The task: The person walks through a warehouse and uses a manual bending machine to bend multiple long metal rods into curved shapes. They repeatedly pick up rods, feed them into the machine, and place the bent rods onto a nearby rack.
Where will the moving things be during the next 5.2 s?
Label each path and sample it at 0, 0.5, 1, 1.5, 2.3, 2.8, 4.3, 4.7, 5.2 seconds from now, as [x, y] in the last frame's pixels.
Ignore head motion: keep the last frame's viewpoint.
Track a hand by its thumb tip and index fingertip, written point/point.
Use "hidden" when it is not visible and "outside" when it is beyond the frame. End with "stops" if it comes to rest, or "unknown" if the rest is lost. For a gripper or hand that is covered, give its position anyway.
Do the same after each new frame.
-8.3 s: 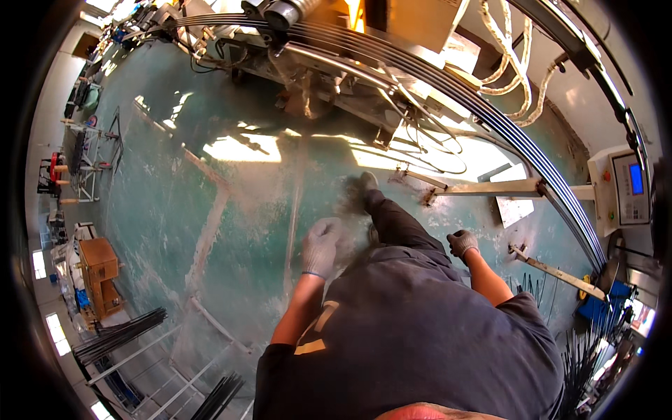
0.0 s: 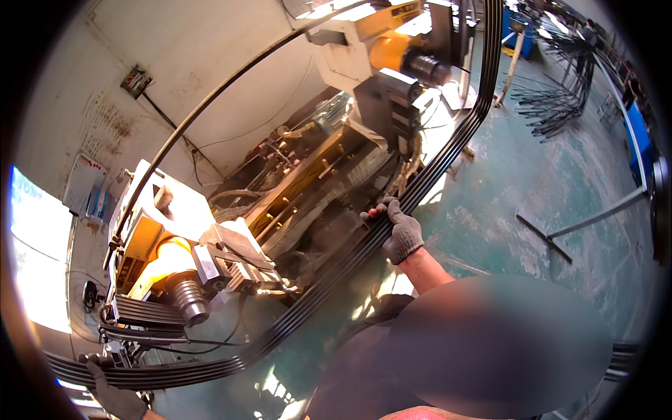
bundle of long dark metal rods: [373, 239] [541, 315] [615, 313] hidden hidden hidden [604, 78] [582, 69] [581, 67]
left hand: [87, 369]/[86, 360] [212, 368]/[205, 353] [474, 300]/[469, 289] [602, 197]/[598, 194] [649, 204]/[647, 206] [644, 191]/[642, 193] [593, 114]/[590, 114] [598, 123]/[598, 124] [601, 113]/[598, 116]
right hand: [393, 199]/[384, 202] [551, 276]/[543, 274] [627, 288]/[623, 287] unknown

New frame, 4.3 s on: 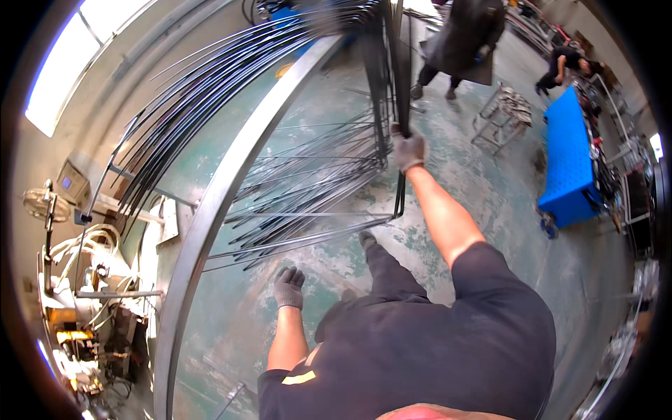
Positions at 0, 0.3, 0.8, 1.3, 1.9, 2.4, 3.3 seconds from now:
bundle of long dark metal rods: [402, 115] [358, 90] [377, 75] hidden hidden hidden hidden
left hand: [287, 272]/[285, 268] [299, 295]/[300, 294] [304, 278]/[302, 279] [347, 353]/[346, 352] [342, 408]/[343, 404] outside outside
right hand: [392, 124]/[396, 129] [354, 99]/[359, 105] [364, 98]/[374, 105] [343, 220]/[356, 210] [295, 296]/[300, 291] outside outside

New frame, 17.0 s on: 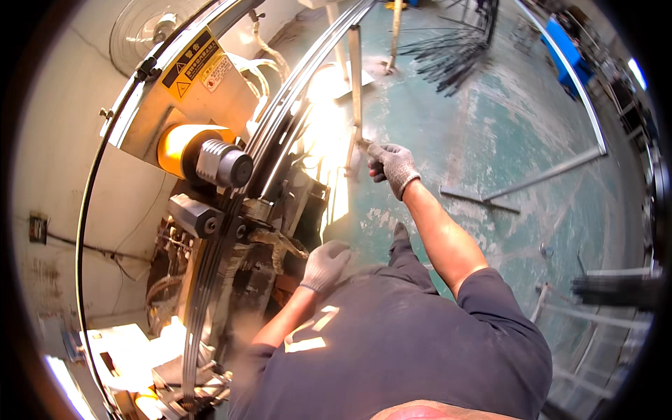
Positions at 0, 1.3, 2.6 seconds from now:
bundle of long dark metal rods: [231, 205] [291, 130] [326, 68]
left hand: [347, 254]/[346, 250] [330, 118]/[332, 123] [337, 27]/[334, 29]
right hand: [370, 149]/[370, 157] [311, 59]/[311, 68] [344, 18]/[347, 24]

